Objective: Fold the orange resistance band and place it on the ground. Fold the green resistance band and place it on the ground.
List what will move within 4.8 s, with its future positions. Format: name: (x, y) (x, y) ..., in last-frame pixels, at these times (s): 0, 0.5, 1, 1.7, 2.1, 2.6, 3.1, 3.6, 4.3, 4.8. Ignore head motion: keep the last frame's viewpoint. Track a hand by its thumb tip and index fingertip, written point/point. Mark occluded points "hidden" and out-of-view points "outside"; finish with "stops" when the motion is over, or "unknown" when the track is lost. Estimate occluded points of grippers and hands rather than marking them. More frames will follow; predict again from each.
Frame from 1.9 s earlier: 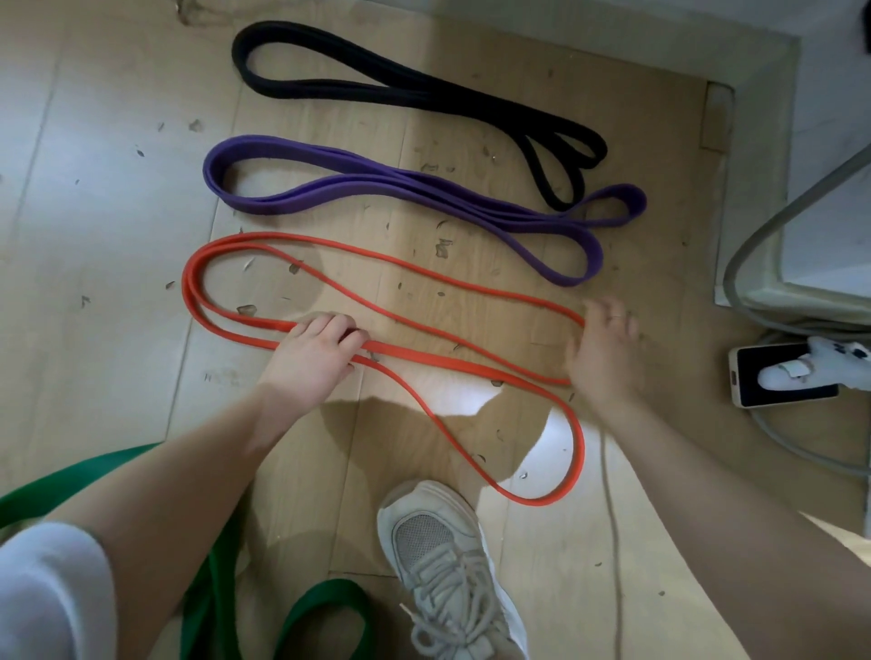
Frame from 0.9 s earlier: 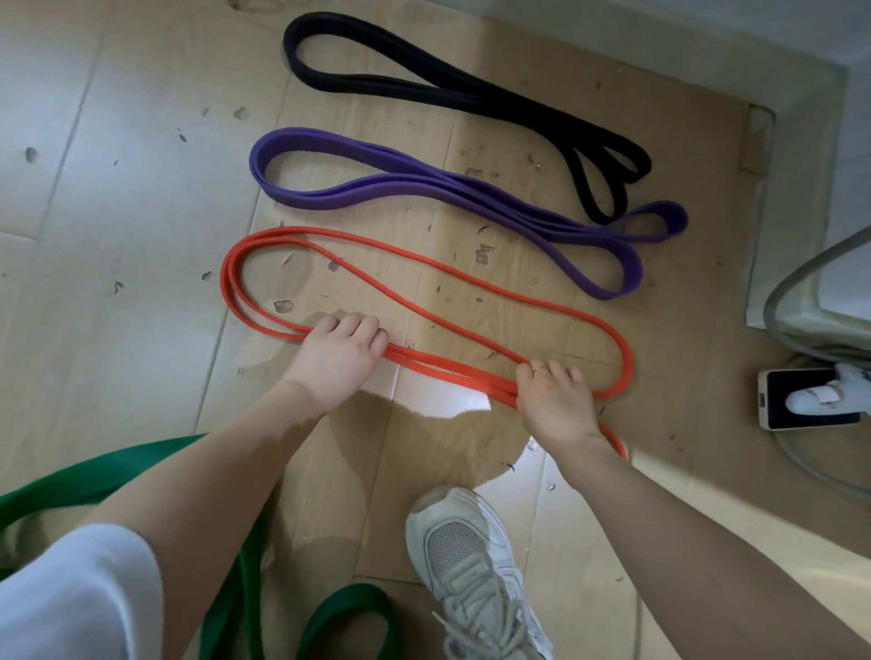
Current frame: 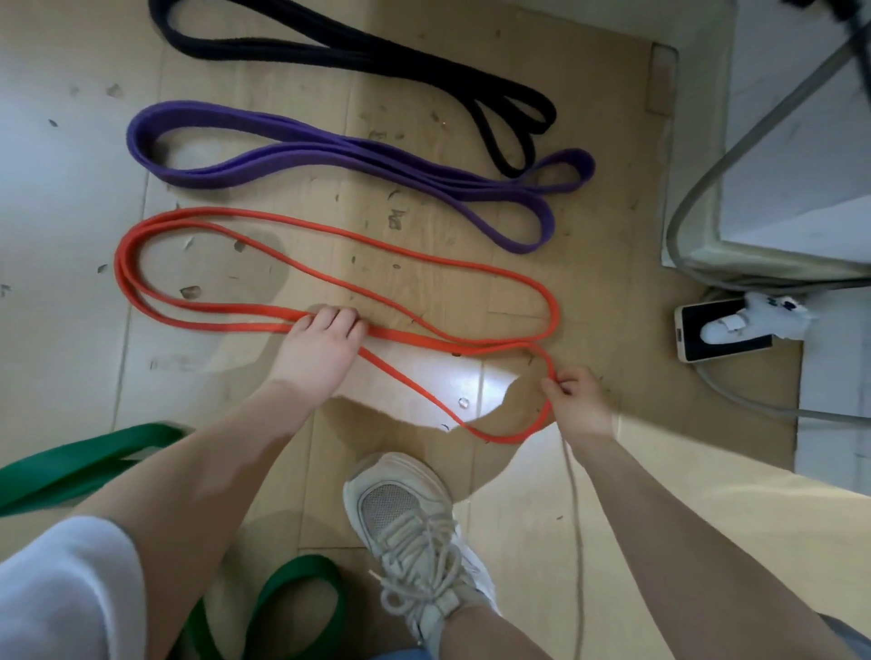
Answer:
orange resistance band: (370, 327) (364, 318) (361, 309) (356, 298) (355, 272) (328, 271) (313, 312) stops
green resistance band: (122, 456) (122, 456) (122, 456) (122, 456) (122, 456) (122, 456) outside hidden hidden outside
left hand: (325, 362)/(344, 337) (342, 342)/(344, 340) (314, 352)/(328, 343) (308, 343)/(321, 308) (295, 292)/(316, 265) (248, 317)/(243, 290) outside outside outside outside
right hand: (545, 381)/(548, 382) (557, 392)/(568, 404) (466, 409)/(486, 358) (446, 426)/(474, 373) (508, 296)/(498, 287) (364, 345)/(366, 314) (123, 488)/(129, 433) unknown

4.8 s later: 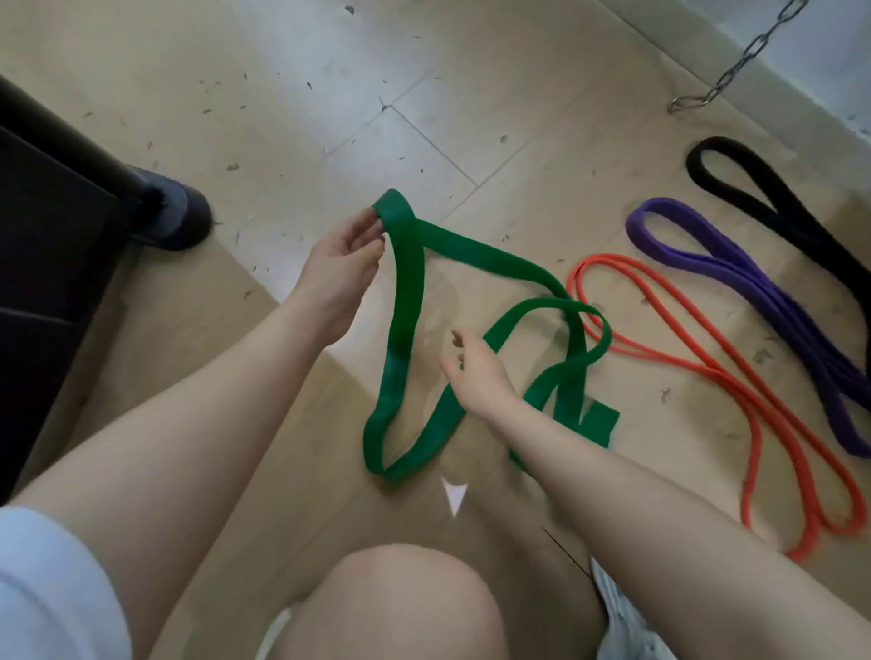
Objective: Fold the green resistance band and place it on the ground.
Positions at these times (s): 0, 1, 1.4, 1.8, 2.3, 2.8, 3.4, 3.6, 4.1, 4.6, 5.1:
green resistance band: (470, 320) (542, 485) hidden hidden hidden hidden hidden hidden hidden hidden hidden
left hand: (379, 249)/(376, 216) (456, 305)/(493, 271) unknown
right hand: (446, 354)/(454, 329) (471, 289)/(456, 231) unknown

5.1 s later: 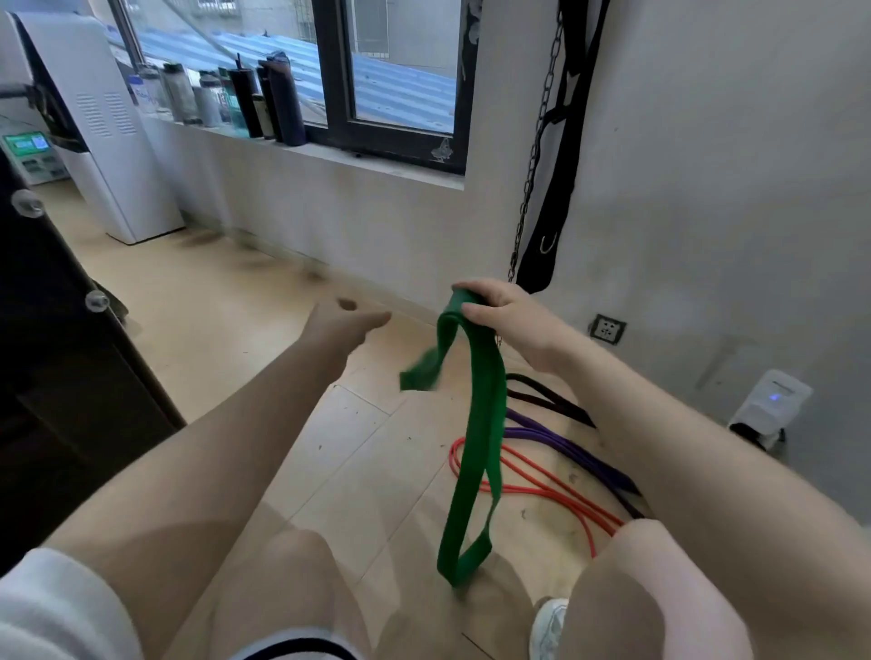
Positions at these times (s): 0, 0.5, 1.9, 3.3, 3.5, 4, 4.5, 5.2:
green resistance band: (483, 408) (487, 439) (479, 416) (464, 432) (443, 425) (439, 395) (422, 417) (451, 423)
left hand: (394, 313)/(371, 308) (494, 356)/(497, 292) (440, 366)/(443, 340) (486, 347)/(476, 311) (460, 339)/(439, 307) (425, 335)/(410, 312) (404, 345)/(389, 323) (486, 368)/(472, 329)
right hand: (455, 314)/(448, 287) (483, 348)/(469, 268) (492, 330)/(497, 310) (477, 409)/(484, 371) (482, 468)/(478, 447) (551, 406)/(553, 402) (560, 418)/(586, 415) (504, 364)/(501, 331)

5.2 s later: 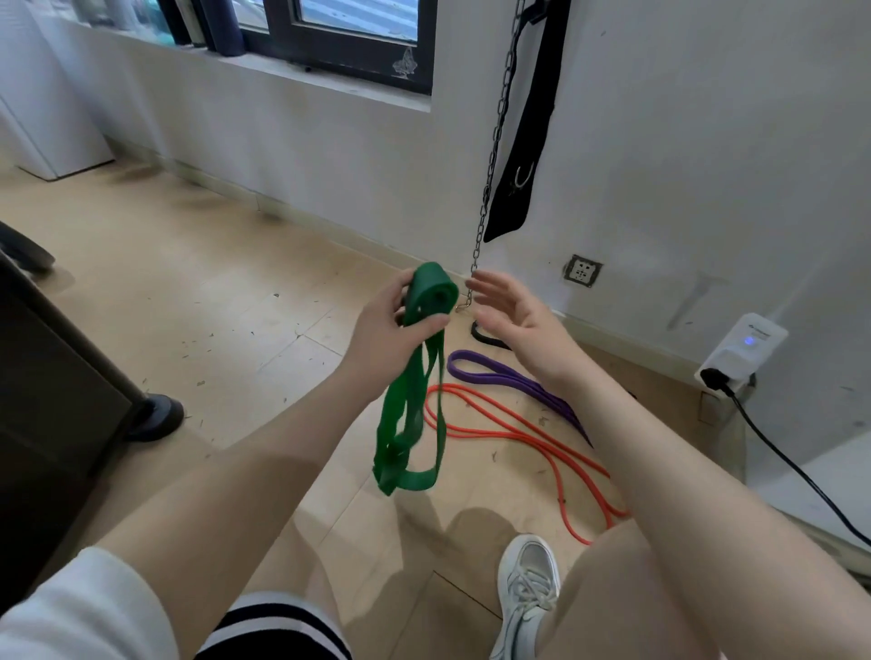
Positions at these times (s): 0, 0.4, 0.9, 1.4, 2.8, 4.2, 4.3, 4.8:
green resistance band: (411, 378) (422, 388) (438, 396) (446, 389) (479, 417) (529, 396) (542, 393) outside
left hand: (449, 315)/(434, 271) (433, 328)/(437, 298) (453, 306)/(451, 288) (503, 306)/(483, 285) (420, 418)/(420, 417) (447, 452)/(461, 432) (449, 442)/(458, 423) (467, 376)/(466, 363)
right hand: (470, 311)/(467, 274) (438, 309)/(446, 286) (458, 313)/(462, 293) (499, 319)/(489, 278) (472, 469)/(471, 456) (515, 518)/(517, 485) (516, 501)/(519, 480) (514, 378)/(515, 371)

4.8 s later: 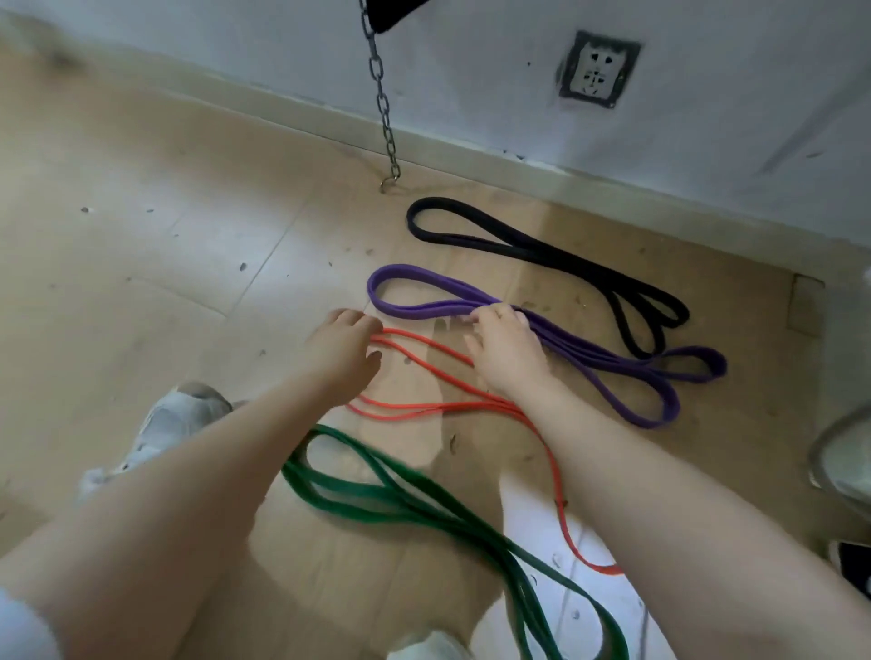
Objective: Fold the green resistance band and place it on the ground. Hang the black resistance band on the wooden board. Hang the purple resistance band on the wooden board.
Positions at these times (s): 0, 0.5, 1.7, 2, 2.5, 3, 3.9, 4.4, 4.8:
purple resistance band: (551, 335) (551, 335) (551, 335) (551, 335) (551, 335) (551, 335) (551, 335) (551, 335) (519, 318)
left hand: (378, 342)/(378, 313) (348, 218)/(355, 213) unknown
right hand: (468, 331)/(471, 311) (436, 236)/(431, 217) unknown

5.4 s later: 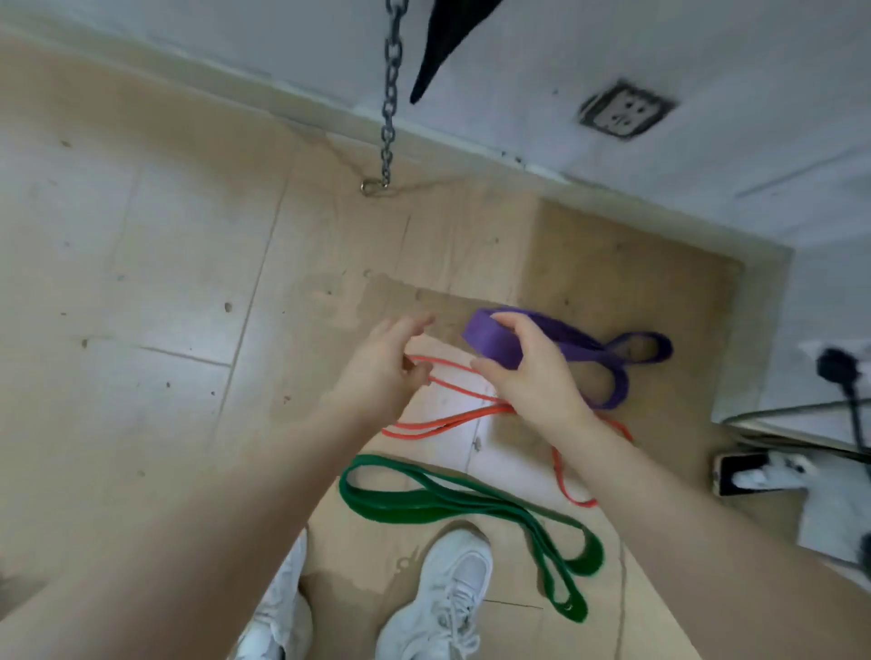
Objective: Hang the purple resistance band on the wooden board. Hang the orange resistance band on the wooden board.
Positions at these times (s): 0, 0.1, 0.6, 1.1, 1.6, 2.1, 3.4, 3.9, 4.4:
purple resistance band: (558, 337) (601, 340) hidden hidden hidden hidden hidden hidden hidden
left hand: (425, 362)/(433, 316) (525, 373)/(536, 289) unknown
right hand: (472, 355)/(488, 315) (560, 366)/(574, 317) unknown

